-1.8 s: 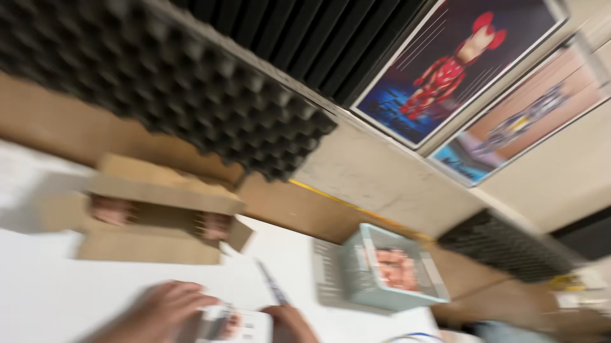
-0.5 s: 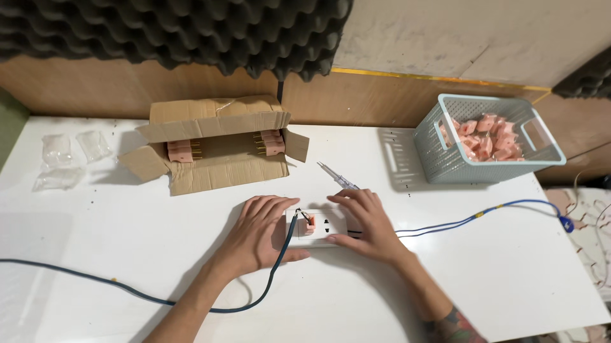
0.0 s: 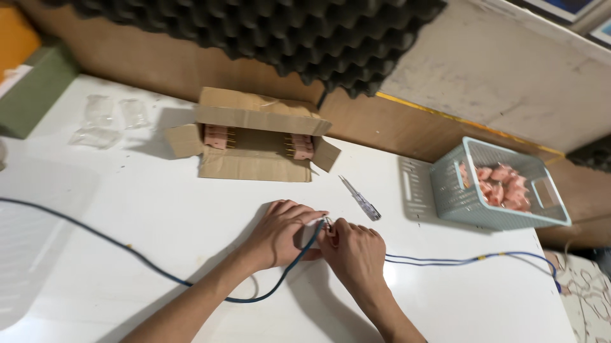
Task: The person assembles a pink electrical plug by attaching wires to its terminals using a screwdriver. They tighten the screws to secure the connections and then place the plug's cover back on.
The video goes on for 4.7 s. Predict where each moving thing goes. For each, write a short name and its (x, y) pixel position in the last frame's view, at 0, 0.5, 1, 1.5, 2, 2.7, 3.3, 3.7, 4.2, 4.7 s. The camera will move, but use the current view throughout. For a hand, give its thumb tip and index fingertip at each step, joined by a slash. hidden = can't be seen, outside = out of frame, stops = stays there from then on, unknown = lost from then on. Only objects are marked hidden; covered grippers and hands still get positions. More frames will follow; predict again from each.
pink electrical plug with dark blue cord: (330, 230) (336, 225) (339, 226) (374, 211) (361, 227) (358, 229) (352, 226) (350, 228) stops
white socket box with blue wires: (315, 236) (314, 236) (317, 235) (335, 233) (337, 235) (332, 235) (328, 235) (329, 234) (335, 236) (335, 236)
left hand: (323, 255)/(327, 215) (329, 251)/(327, 215) (330, 252)/(328, 212) (333, 251)/(326, 212) (330, 257)/(328, 215) (326, 253)/(328, 214) (326, 252)/(329, 215) (329, 253)/(330, 215) (331, 263)/(324, 206) (297, 197)/(301, 186)
right hand: (328, 229)/(342, 244) (334, 222)/(344, 243) (337, 228)/(349, 244) (372, 191)/(389, 222) (359, 214)/(373, 250) (357, 228)/(366, 249) (353, 226)/(359, 246) (346, 231)/(360, 245) (427, 182)/(413, 200) (404, 190)/(394, 213)

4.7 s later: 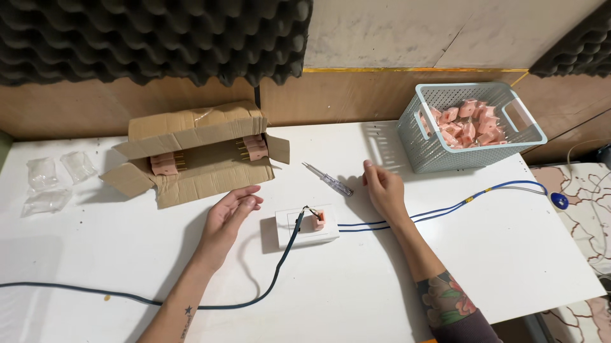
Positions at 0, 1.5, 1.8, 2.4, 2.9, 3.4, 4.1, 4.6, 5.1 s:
left hand: (252, 202)/(258, 188) (187, 188)/(204, 226) (198, 188)/(205, 227) (210, 191)/(203, 224) (205, 189)/(207, 235) (251, 202)/(243, 184) (246, 200)/(244, 184) (243, 200)/(244, 192) (232, 195)/(234, 205)
right hand: (367, 160)/(364, 185) (355, 166)/(360, 194) (366, 169)/(362, 199) (372, 166)/(375, 190) (383, 157)/(389, 189) (371, 160)/(368, 167) (362, 162)/(357, 158) (366, 161)/(357, 164) (366, 161)/(356, 169)

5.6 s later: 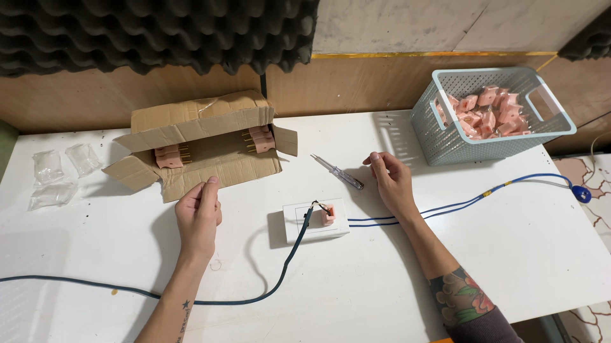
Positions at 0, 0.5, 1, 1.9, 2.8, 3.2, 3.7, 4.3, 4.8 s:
pink electrical plug with dark blue cord: (329, 214) (329, 214) (329, 214) (329, 214) (329, 214) (329, 214) (326, 215) (318, 192) (321, 199)
left hand: (215, 181)/(212, 210) (216, 181)/(214, 208) (216, 181)/(215, 208) (219, 183)/(218, 209) (280, 221)/(272, 193) (296, 244)/(295, 202) (292, 241)/(296, 213) (293, 228)/(289, 206) (297, 239)/(291, 202)
right hand: (375, 154)/(365, 162) (366, 157)/(359, 166) (362, 160)/(356, 169) (360, 162)/(356, 172) (369, 165)/(367, 150) (325, 242)/(320, 198) (320, 237)/(315, 199) (326, 232)/(329, 198) (326, 240)/(331, 194)

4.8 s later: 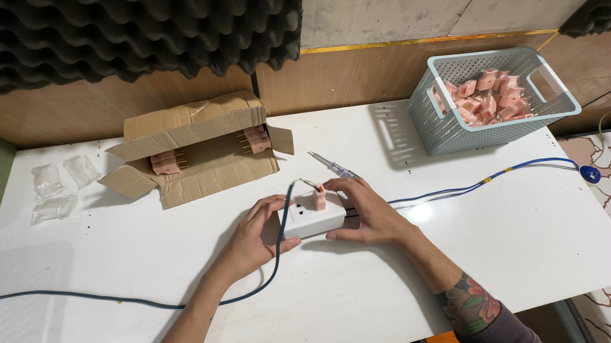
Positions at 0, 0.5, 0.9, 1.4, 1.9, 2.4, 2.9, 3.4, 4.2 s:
pink electrical plug with dark blue cord: (320, 198) (326, 208) (329, 203) (332, 199) (333, 200) (330, 202) (345, 181) (301, 176) (238, 194)
white socket box with blue wires: (311, 214) (310, 219) (316, 224) (319, 219) (320, 219) (317, 222) (320, 219) (300, 224) (320, 221)
left hand: (298, 240)/(290, 203) (309, 258)/(296, 213) (323, 231)/(320, 198) (331, 232)/(319, 199) (332, 232)/(319, 209) (331, 237)/(313, 216) (330, 241)/(321, 200) (265, 187)/(279, 175) (240, 209)/(247, 205)
right hand: (327, 240)/(330, 192) (313, 216)/(335, 210) (325, 212)/(346, 222) (328, 202)/(346, 216) (329, 205)/(347, 217) (330, 208)/(348, 219) (344, 181)/(357, 200) (303, 185)/(312, 190) (327, 250)/(322, 204)

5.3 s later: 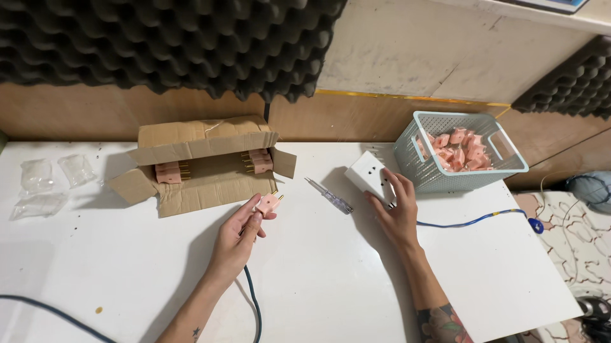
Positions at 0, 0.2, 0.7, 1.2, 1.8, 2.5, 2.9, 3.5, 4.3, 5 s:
pink electrical plug with dark blue cord: (267, 204) (269, 201) (271, 203) (304, 230) (363, 201) (316, 204) (306, 204) (270, 184) (282, 187) (280, 189)
clear-handled tester screwdriver: (330, 196) (330, 196) (330, 196) (330, 196) (330, 196) (330, 196) (330, 196) (331, 194) (330, 209) (312, 214)
left hand: (257, 217)/(257, 195) (259, 215)/(256, 191) (259, 217)/(256, 190) (290, 240)/(291, 209) (277, 279)/(281, 235) (320, 219)/(309, 184) (309, 213)/(305, 193) (262, 186)/(275, 196) (283, 198)/(270, 181) (274, 189)/(276, 183)
right hand: (366, 194)/(386, 168) (365, 192)/(385, 167) (363, 194)/(384, 169) (329, 250)/(344, 201) (356, 206)/(360, 192) (311, 213)/(313, 195) (318, 216)/(313, 194) (335, 201)/(339, 185) (336, 211)/(337, 200) (324, 228)/(319, 218)

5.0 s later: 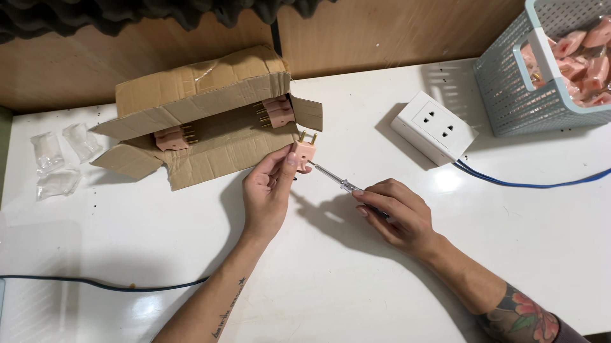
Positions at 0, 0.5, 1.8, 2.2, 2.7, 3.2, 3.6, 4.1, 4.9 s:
clear-handled tester screwdriver: (347, 186) (350, 186) (357, 179) stops
left hand: (293, 157)/(298, 146) (299, 161)/(300, 156) (311, 169)/(306, 157) (311, 170)/(303, 162) (311, 171)/(304, 159) (306, 166)/(297, 149) (309, 170)/(300, 155) (314, 171)/(306, 155) (313, 171)/(306, 158)
right hand: (363, 205)/(356, 195) (363, 203)/(357, 192) (363, 184)/(354, 180) (361, 190)/(357, 177) (363, 189)/(356, 175) (362, 194)/(360, 181) (360, 194)/(358, 182) (361, 193)/(357, 181) (361, 189)/(358, 183)

